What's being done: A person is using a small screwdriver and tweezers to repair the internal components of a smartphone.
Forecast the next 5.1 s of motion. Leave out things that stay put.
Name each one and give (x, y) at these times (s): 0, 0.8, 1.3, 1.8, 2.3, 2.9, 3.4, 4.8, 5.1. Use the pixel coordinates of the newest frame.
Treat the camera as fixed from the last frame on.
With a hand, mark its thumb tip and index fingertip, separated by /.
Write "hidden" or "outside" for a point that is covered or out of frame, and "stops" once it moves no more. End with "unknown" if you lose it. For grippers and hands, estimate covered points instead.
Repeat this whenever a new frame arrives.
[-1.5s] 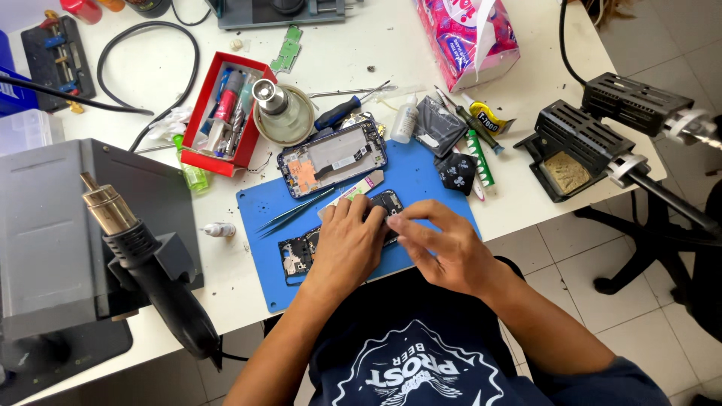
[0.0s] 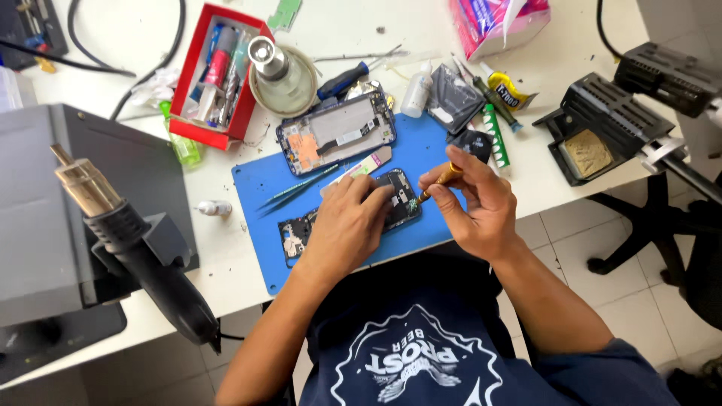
small gold precision screwdriver: (443, 178) (443, 148) (417, 152) (410, 146) stops
left hand: (388, 205)/(390, 193) (404, 184)/(404, 180) (388, 233)/(373, 190) (389, 233)/(374, 187) (388, 234)/(380, 177) (378, 216)/(386, 178) (379, 214)/(386, 176) (390, 229)/(381, 168) (390, 228)/(381, 168)
right hand: (431, 191)/(443, 150) (443, 148)/(467, 106) (412, 165)/(419, 143) (399, 187)/(400, 172) (402, 191)/(402, 170) (412, 196)/(409, 172) (416, 195)/(413, 171) (398, 175)/(397, 167) (393, 177)/(398, 175)

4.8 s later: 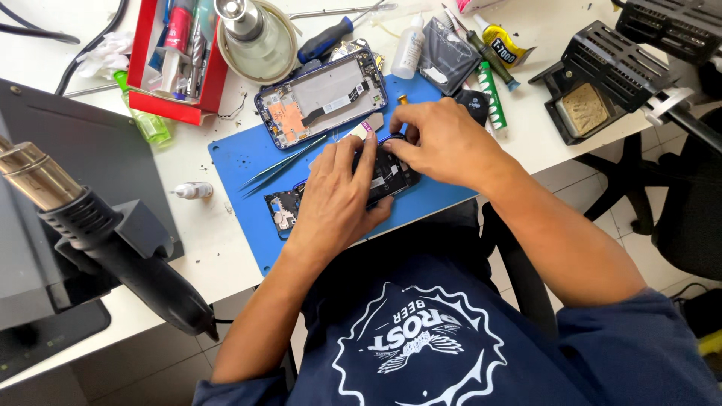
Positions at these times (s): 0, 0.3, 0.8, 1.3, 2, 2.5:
right hand: (391, 141)/(390, 133) (386, 144)/(391, 141) (410, 130)/(395, 132) (412, 142)/(396, 128) (413, 133)/(396, 113) (403, 138)/(397, 125)

